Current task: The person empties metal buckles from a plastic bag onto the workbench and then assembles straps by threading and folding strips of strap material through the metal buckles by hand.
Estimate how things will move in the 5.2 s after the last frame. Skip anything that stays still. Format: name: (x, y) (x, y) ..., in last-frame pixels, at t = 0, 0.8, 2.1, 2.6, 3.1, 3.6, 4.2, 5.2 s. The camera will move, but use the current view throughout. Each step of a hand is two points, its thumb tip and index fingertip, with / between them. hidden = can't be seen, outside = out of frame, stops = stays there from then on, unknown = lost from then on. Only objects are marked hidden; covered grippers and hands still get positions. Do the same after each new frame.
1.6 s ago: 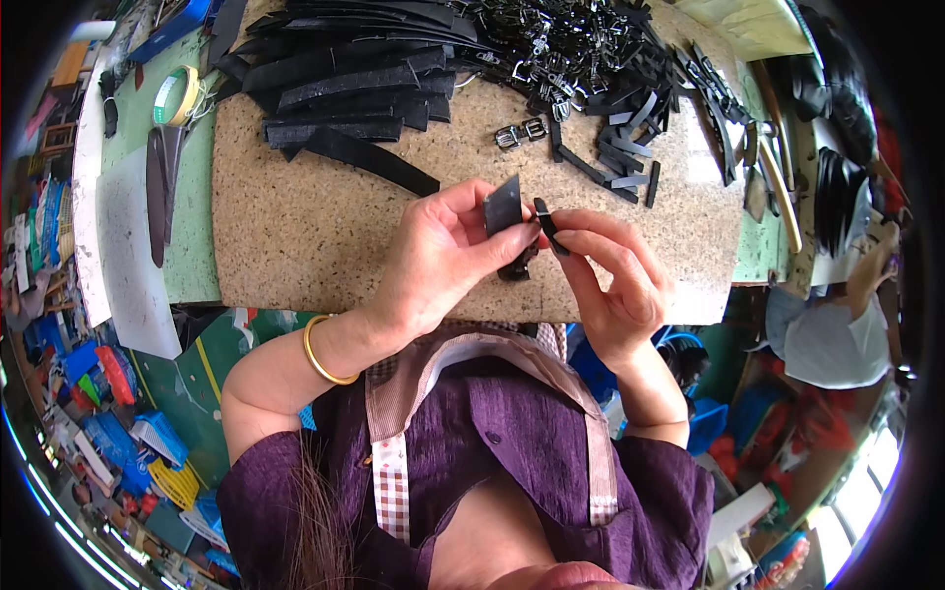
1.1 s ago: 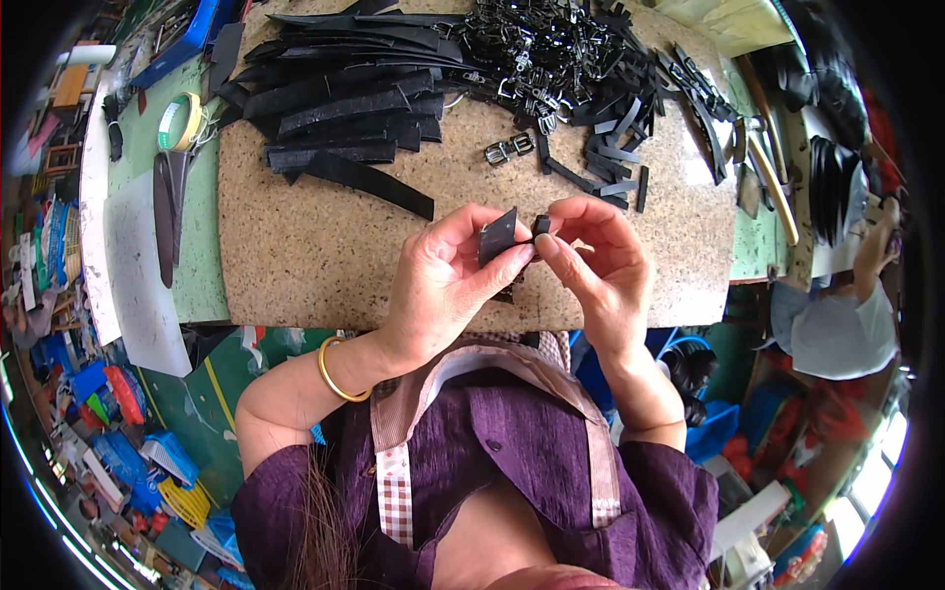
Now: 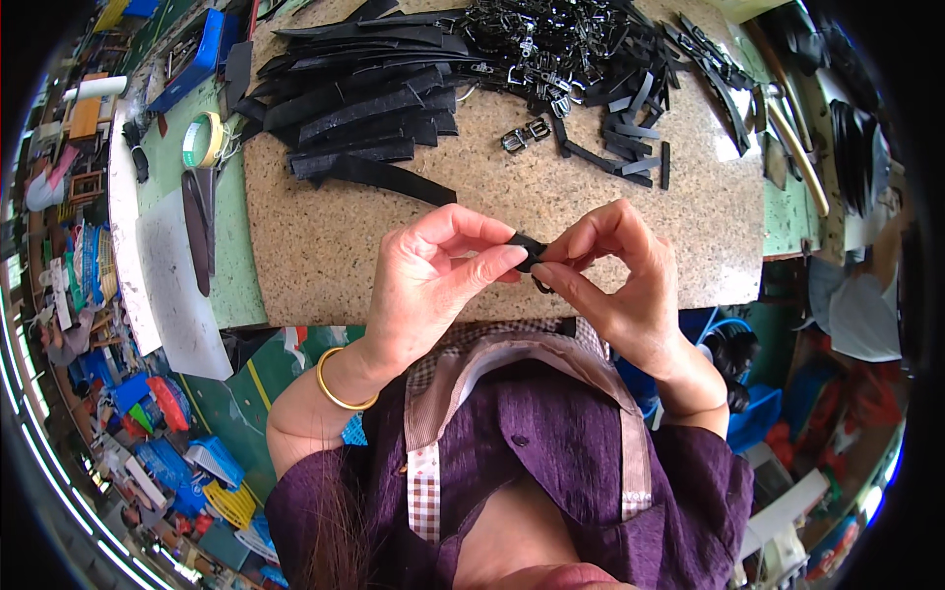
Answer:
wide black strap: (527, 249) (542, 263) (527, 280) (541, 251) (546, 252) (557, 247) hidden hidden
metal link buckle: (543, 282) (562, 267) (542, 285) (538, 252) (552, 255) (565, 251) hidden hidden
short narrow black strip: (533, 261) (521, 257) (522, 282) (505, 242) (513, 239) (535, 236) hidden hidden
wide black strap: (393, 178) (393, 178) (393, 178) (393, 178) (393, 178) (393, 178) (400, 178) (453, 213)
left hand: (513, 259)/(509, 236) (511, 273)/(508, 256) (504, 246)/(499, 250) (494, 221)/(502, 222) (480, 203)/(507, 216) (499, 203)/(532, 205) (366, 184)/(372, 160) (483, 198)/(493, 172)
right hand: (544, 272)/(579, 249) (535, 262)/(544, 246) (539, 303)/(533, 282) (573, 269)/(561, 257) (607, 258)/(572, 252) (607, 259)/(582, 246) (633, 161)/(632, 144) (586, 160)/(585, 140)

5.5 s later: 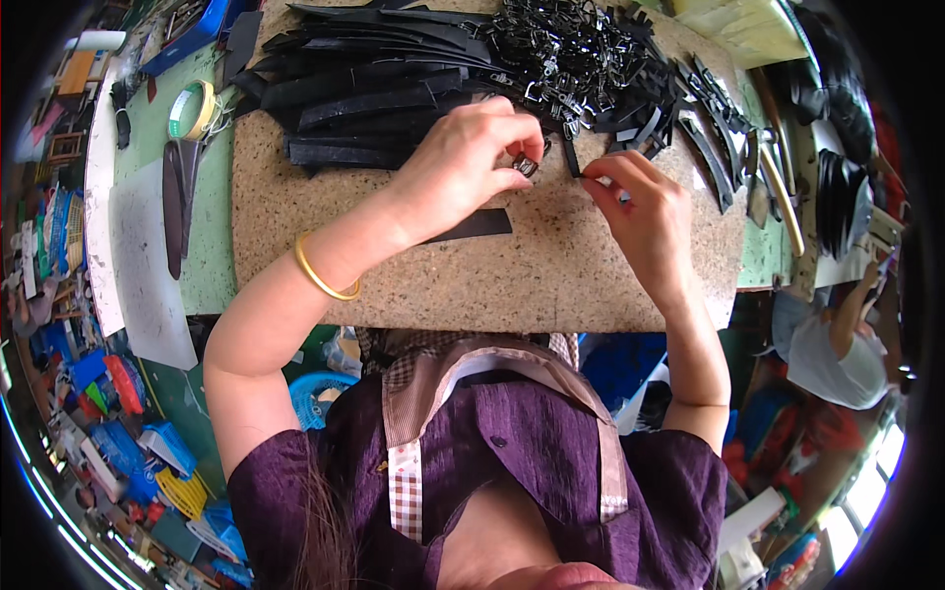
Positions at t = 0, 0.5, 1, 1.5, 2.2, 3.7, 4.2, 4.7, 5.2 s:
wide black strap: (465, 224) (465, 224) (465, 224) (465, 224) (465, 224) (507, 144) (500, 242) stops
metal link buckle: (526, 164) (540, 225) (554, 256) (553, 254) (549, 275) (559, 307) (561, 285) (546, 268) (535, 258)
short narrow black strip: (602, 181) (594, 230) (607, 241) (564, 242) (567, 244) (549, 281) (511, 273) (519, 256) (504, 250)
left hand: (528, 173)/(523, 155) (518, 198)/(530, 187) (535, 228)/(539, 225) (541, 230)/(544, 230) (542, 265)/(547, 255) (459, 203)/(450, 161) (486, 229)/(484, 186) (483, 234)/(476, 214) (475, 247)/(468, 223)
right hand: (594, 183)/(599, 174) (603, 239)/(608, 218) (615, 244)/(633, 241) (572, 268)/(586, 250) (564, 265)/(568, 252) (550, 280)/(553, 265) (519, 276)/(517, 256) (523, 265)/(540, 243) (506, 262)/(534, 247)

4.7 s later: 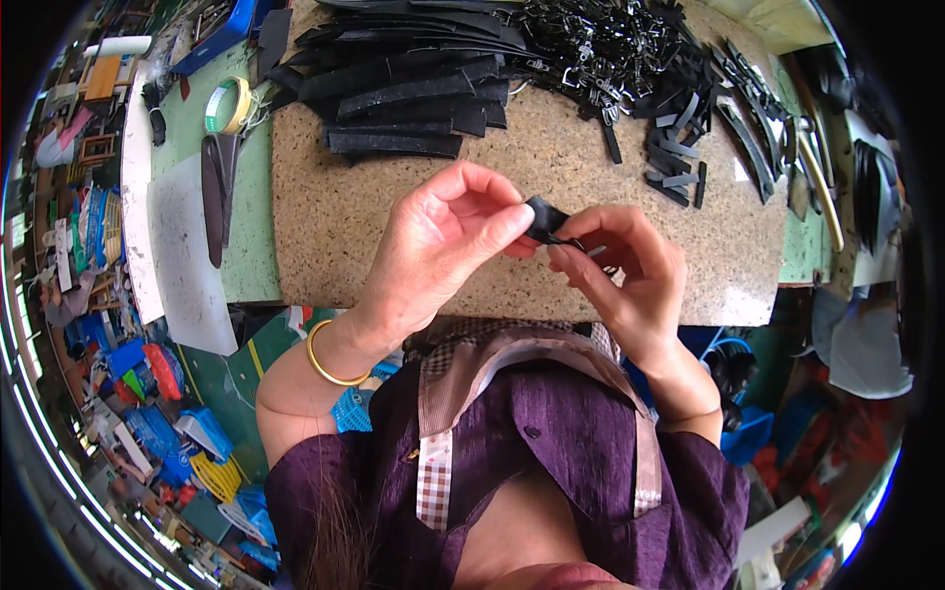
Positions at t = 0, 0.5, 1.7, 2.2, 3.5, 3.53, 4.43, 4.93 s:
wide black strap: (543, 220) (543, 225) (566, 275) (532, 319) (520, 214) (493, 191) (511, 201) (541, 220)
metal link buckle: (588, 254) (577, 244) hidden hidden (546, 206) (538, 201) (543, 209) (564, 231)
short narrow black strip: (561, 242) (545, 236) (545, 261) hidden hidden hidden hidden hidden
short narrow black strip: (613, 143) (613, 143) (613, 143) (613, 143) (613, 143) (613, 143) (589, 210) (586, 215)
left hand: (524, 219)/(517, 199) (517, 233)/(509, 208) (532, 283)/(532, 265) (527, 304)/(539, 291) (553, 212)/(577, 195) (529, 176)/(559, 154) (536, 211)/(540, 194) (568, 241)/(565, 214)
right hand: (564, 250)/(581, 228) (548, 248)/(576, 233) (551, 272)/(566, 268) (556, 317)/(558, 309) (600, 247)/(611, 224) (580, 259)/(589, 236) (606, 225)/(605, 214) (585, 241)/(594, 221)

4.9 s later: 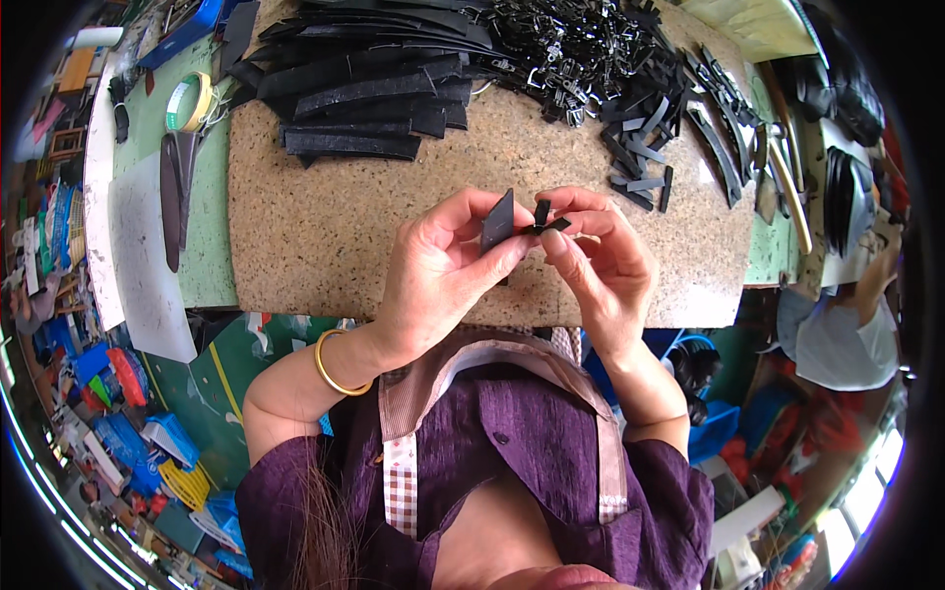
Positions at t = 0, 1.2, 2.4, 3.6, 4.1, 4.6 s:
wide black strap: (499, 224) (539, 248) (559, 266) (559, 271) (606, 271) (751, 135)
metal link buckle: (523, 236) hidden (588, 279) hidden (612, 274) hidden
short narrow black strip: (546, 220) (553, 272) (546, 267) (543, 265) (594, 260) hidden
left hand: (526, 246)/(524, 218) (523, 234)/(528, 215) (520, 286)/(523, 264) (532, 252)/(530, 235) (563, 193)/(578, 220) (610, 204)/(621, 195)
right hand: (545, 246)/(554, 226) (559, 277)/(597, 253) (555, 268)/(559, 253) (537, 281)/(547, 240) (649, 302)/(625, 277) (752, 134)/(748, 127)

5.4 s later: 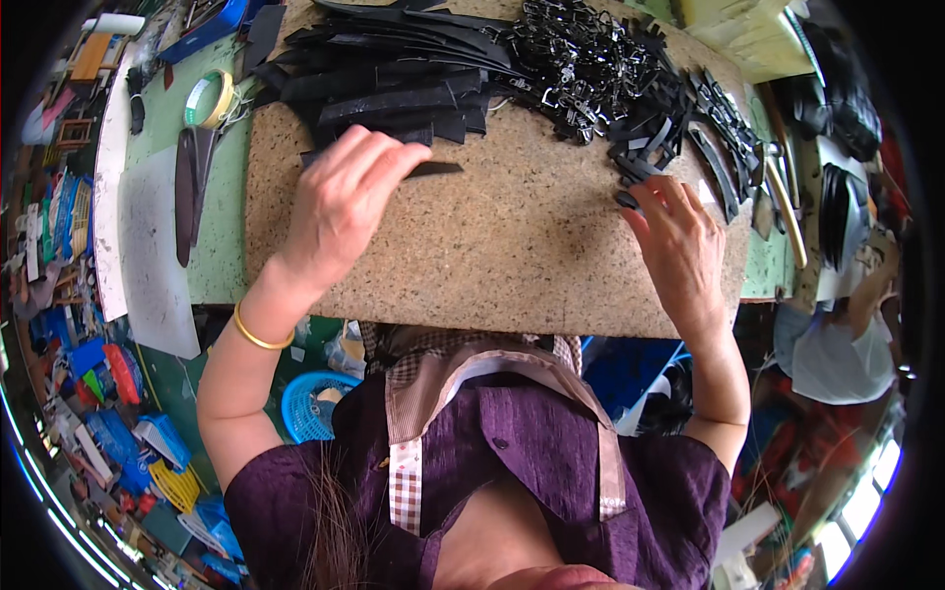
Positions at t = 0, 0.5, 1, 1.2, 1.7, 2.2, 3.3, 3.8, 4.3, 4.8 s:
wide black strap: (406, 168) (403, 170) (403, 170) (403, 170) (403, 170) (403, 170) (438, 234) (435, 243) stops
metal link buckle: hidden hidden (554, 164) (575, 139) (573, 245) (560, 270) (523, 303) (478, 322) (481, 302) (485, 302)
short narrow black strip: (628, 199) (629, 209) (636, 215) (626, 222) (591, 232) (588, 234) (517, 278) (474, 299) (486, 276) (489, 276)
left hand: (397, 167)/(416, 149) (554, 124)/(577, 113) (556, 130)/(564, 135) (569, 141)/(566, 126) (568, 213)/(574, 215) (564, 258)/(568, 243) (369, 238)/(397, 215) (384, 282)/(382, 218) (426, 276)/(420, 225) (419, 244)/(421, 195)
right hand: (641, 215)/(642, 196) (656, 216)/(656, 199) (651, 214)/(652, 215) (638, 222)/(646, 224) (597, 260)/(605, 245) (589, 256)/(590, 242) (524, 279)/(523, 263) (488, 304)/(477, 284) (498, 285)/(500, 268) (501, 281)/(499, 266)

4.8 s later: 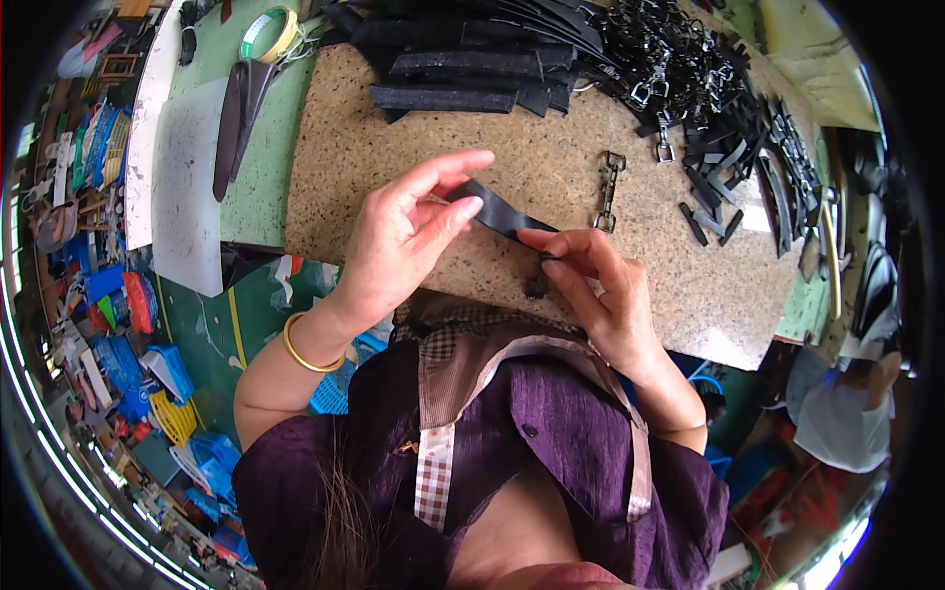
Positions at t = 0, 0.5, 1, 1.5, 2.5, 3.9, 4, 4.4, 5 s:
wide black strap: (499, 214) (561, 248) (563, 265) (566, 271) (574, 306) (610, 306) (620, 308) (622, 247) (596, 217)
metal link buckle: (537, 285) hidden hidden hidden hidden hidden hidden (613, 247) (599, 235)
short narrow black strip: (546, 258) (561, 278) (559, 278) (561, 280) hidden hidden hidden (616, 289) hidden
left hand: (480, 213)/(489, 162) (536, 233)/(540, 215) (542, 268)/(550, 234) (538, 284)/(553, 232) (551, 274)/(561, 260) (585, 290)/(598, 281) (601, 291)/(613, 284) (606, 217)/(628, 218) (604, 226)/(610, 214)
right hand: (557, 266)/(559, 250) (565, 293)/(585, 269) (567, 290)/(607, 274) (567, 291)/(600, 262) (570, 304)/(580, 292) (607, 326)/(610, 306) (608, 324)/(615, 309) (632, 290)/(632, 275) (705, 237)/(711, 227)

